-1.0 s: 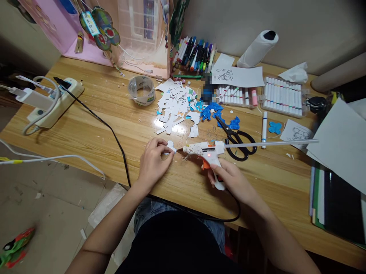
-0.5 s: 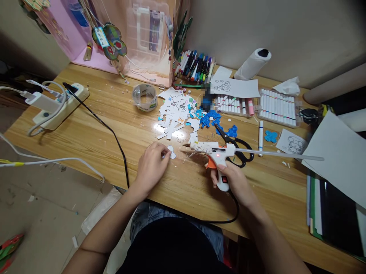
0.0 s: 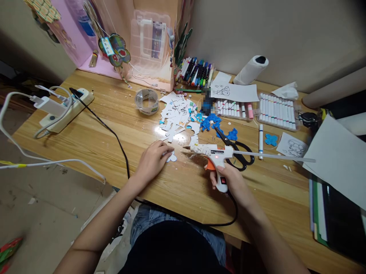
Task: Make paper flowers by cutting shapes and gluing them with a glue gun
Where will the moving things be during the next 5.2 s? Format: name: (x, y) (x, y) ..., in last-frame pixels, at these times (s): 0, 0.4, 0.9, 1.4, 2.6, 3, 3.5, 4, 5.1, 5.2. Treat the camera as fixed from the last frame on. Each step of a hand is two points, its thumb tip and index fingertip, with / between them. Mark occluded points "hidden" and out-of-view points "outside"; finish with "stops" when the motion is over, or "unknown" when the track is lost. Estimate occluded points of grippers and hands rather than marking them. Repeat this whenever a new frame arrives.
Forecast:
white hot glue gun with orange trigger: (214, 155) (210, 155) (211, 155) (211, 156) (216, 155) (214, 157) (208, 160) (203, 160) stops
left hand: (171, 153)/(174, 152) (171, 154)/(173, 155) (168, 162)/(169, 160) (168, 162)/(169, 162) (171, 155)/(171, 146) (173, 158)/(172, 159) stops
right hand: (215, 164)/(213, 177) (211, 164)/(212, 179) (210, 163)/(210, 179) (210, 164)/(211, 180) (215, 164)/(214, 178) (213, 166)/(212, 179) (207, 170)/(209, 185) (203, 169)/(205, 183) stops

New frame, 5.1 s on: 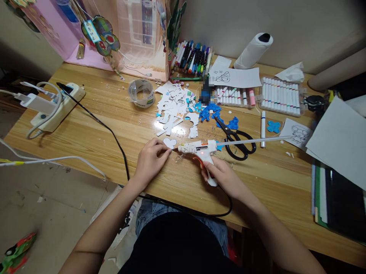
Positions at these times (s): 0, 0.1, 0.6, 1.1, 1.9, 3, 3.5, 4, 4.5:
white hot glue gun with orange trigger: (202, 151) (202, 151) (203, 151) (211, 149) (222, 143) (217, 146) stops
left hand: (170, 150)/(171, 151) (170, 150)/(171, 151) (170, 150)/(171, 151) (171, 150)/(171, 152) (170, 150)/(171, 152) (212, 180)/(211, 171) (207, 182)/(211, 172) (173, 148)/(171, 150) (172, 147)/(170, 149)
right hand: (203, 161)/(205, 175) (202, 161)/(206, 176) (203, 161)/(207, 176) (210, 158)/(210, 173) (212, 166)/(205, 157) (250, 165)/(259, 163) (207, 166)/(197, 160) (207, 163)/(200, 165) (208, 162)/(201, 162)

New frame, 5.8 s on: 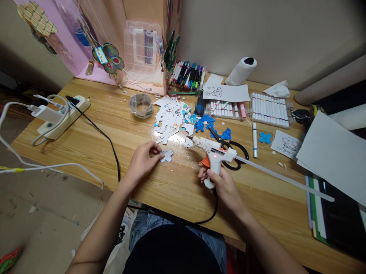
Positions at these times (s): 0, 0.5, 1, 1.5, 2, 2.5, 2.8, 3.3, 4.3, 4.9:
white hot glue gun with orange trigger: (216, 155) (221, 153) (212, 157) (208, 160) (202, 164) (198, 166) (196, 167) (194, 166) (199, 164) (202, 163)
left hand: (164, 155)/(161, 152) (163, 164)/(166, 160) (165, 169)/(165, 165) (165, 169)/(166, 166) (165, 168)/(166, 165) (166, 168)/(166, 166) (165, 167)/(166, 167) (165, 165)/(166, 166) (165, 169)/(167, 166) (165, 170)/(167, 165)
right hand: (206, 168)/(201, 174) (210, 166)/(203, 169) (203, 172)/(199, 176) (201, 175)/(198, 178) (199, 181)/(199, 189) (198, 184)/(199, 191) (196, 185)/(196, 190) (195, 182)/(198, 193) (198, 181)/(199, 190) (200, 179)/(201, 190)

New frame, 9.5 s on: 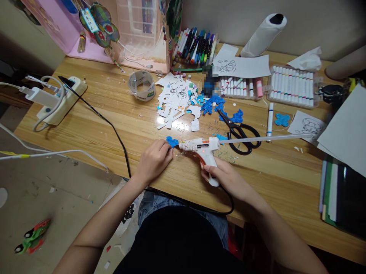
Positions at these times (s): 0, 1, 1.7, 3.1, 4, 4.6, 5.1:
white hot glue gun with orange trigger: (204, 148) (209, 146) (209, 145) (213, 144) (212, 144) (211, 145) (208, 145)
right hand: (203, 164)/(206, 174) (208, 162)/(208, 173) (208, 162)/(209, 174) (210, 162)/(212, 172) (208, 161)/(210, 172) (208, 162)/(210, 173) (205, 162)/(205, 169)

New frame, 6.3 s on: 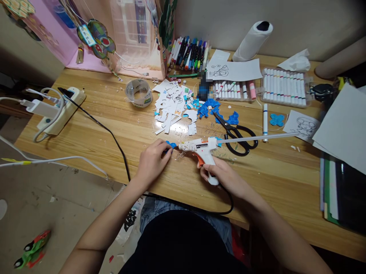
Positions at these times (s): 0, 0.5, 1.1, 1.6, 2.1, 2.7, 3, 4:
white hot glue gun with orange trigger: (203, 148) (208, 146) (216, 136) (95, 94) (98, 100) (99, 104) stops
blue paper flower with white back: (171, 145) (169, 145) (164, 149) (146, 161) (146, 161) (146, 161) (163, 151) (201, 145)
left hand: (171, 150)/(173, 151) (174, 156)/(173, 154) (164, 152)/(157, 143) (140, 158)/(148, 147) (100, 172)/(96, 164) (122, 149)/(127, 145) (165, 153)/(163, 143) (199, 141)/(191, 123)
right hand: (202, 164)/(203, 171) (207, 163)/(209, 173) (214, 154)/(203, 159) (104, 117)/(107, 115) unknown

